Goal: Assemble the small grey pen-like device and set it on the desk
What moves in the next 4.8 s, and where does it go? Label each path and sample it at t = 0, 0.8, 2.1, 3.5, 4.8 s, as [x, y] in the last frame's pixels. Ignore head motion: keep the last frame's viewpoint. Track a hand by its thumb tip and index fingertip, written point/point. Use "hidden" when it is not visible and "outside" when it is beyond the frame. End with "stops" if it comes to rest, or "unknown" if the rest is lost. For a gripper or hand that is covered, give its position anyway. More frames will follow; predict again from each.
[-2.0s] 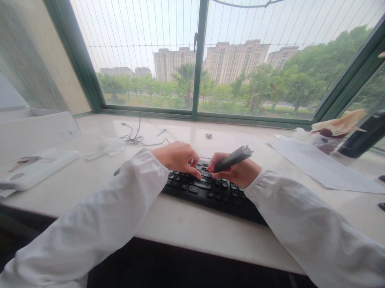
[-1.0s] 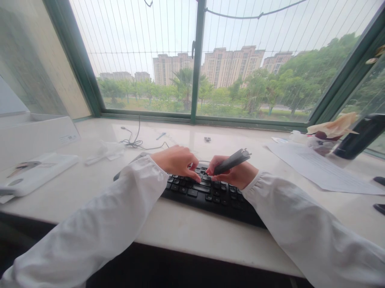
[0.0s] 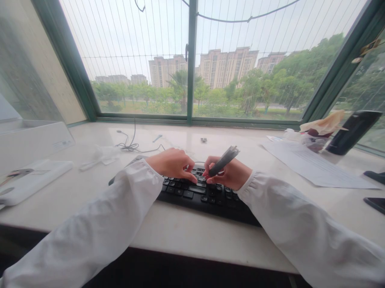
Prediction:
grey pen-like device: [223, 162] [217, 156] [234, 145] [221, 155] [215, 153]
left hand: [197, 183]/[185, 174] [198, 181]/[186, 173] [199, 179]/[199, 176] [197, 176]/[197, 174] [194, 168]/[193, 168]
right hand: [207, 182]/[208, 174] [204, 181]/[206, 170] [208, 157]/[212, 161] [197, 171]/[213, 174] [198, 167]/[210, 172]

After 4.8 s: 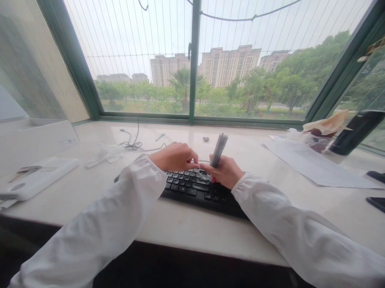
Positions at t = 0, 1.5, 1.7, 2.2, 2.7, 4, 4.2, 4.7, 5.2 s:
grey pen-like device: [218, 152] [217, 153] [218, 153] [216, 151] [218, 153] [221, 151] [224, 151] [231, 156] [236, 164]
left hand: [197, 166]/[196, 167] [199, 166]/[196, 167] [199, 168]/[196, 168] [201, 176]/[202, 176] stops
right hand: [201, 166]/[212, 171] [205, 168]/[213, 171] [205, 169]/[213, 171] [203, 166]/[209, 173] [204, 168]/[212, 172] [202, 164]/[212, 174] [203, 166]/[214, 174] [212, 174]/[214, 171] [216, 179]/[213, 175]

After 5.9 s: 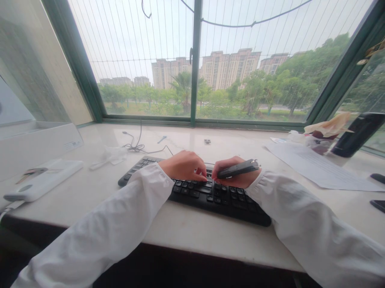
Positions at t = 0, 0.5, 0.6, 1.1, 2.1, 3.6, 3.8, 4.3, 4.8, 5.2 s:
grey pen-like device: [237, 170] [236, 165] [235, 164] [232, 162] [232, 161] [230, 172] [229, 172] [229, 166] [227, 168] [229, 169]
right hand: [218, 181]/[215, 180] [211, 175]/[216, 178] [209, 174]/[218, 177] [207, 173]/[217, 176] [208, 171]/[217, 174] [208, 176]/[215, 178] stops

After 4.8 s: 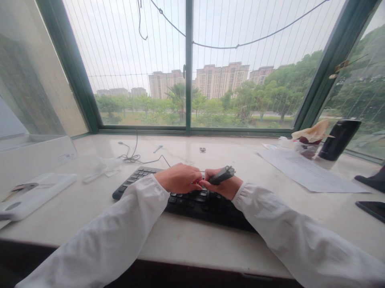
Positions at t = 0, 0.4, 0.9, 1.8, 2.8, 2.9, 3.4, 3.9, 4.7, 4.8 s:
grey pen-like device: [221, 176] [223, 177] [221, 173] [222, 167] [221, 176] [221, 175] [217, 181] [222, 167] [221, 165] [219, 164]
right hand: [201, 185]/[210, 186] [201, 184]/[209, 187] [200, 182]/[209, 185] [200, 178]/[209, 184] [201, 183]/[211, 186] [201, 183]/[211, 186] [200, 185]/[207, 187] [201, 180]/[208, 182] [204, 177]/[212, 181] [203, 178]/[213, 182]

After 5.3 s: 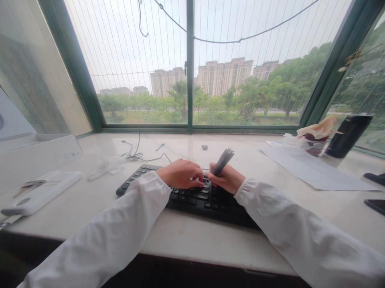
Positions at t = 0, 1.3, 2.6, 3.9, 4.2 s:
grey pen-like device: [223, 162] [222, 163] [219, 161] [211, 162] [207, 161]
left hand: [202, 186]/[201, 183] [202, 186]/[201, 183] [201, 185]/[201, 184] [195, 174]/[194, 176] [195, 173]/[193, 175]
right hand: [207, 175]/[214, 179] [207, 176]/[215, 180] [205, 176]/[214, 181] [203, 178]/[210, 182] [201, 176]/[205, 181]

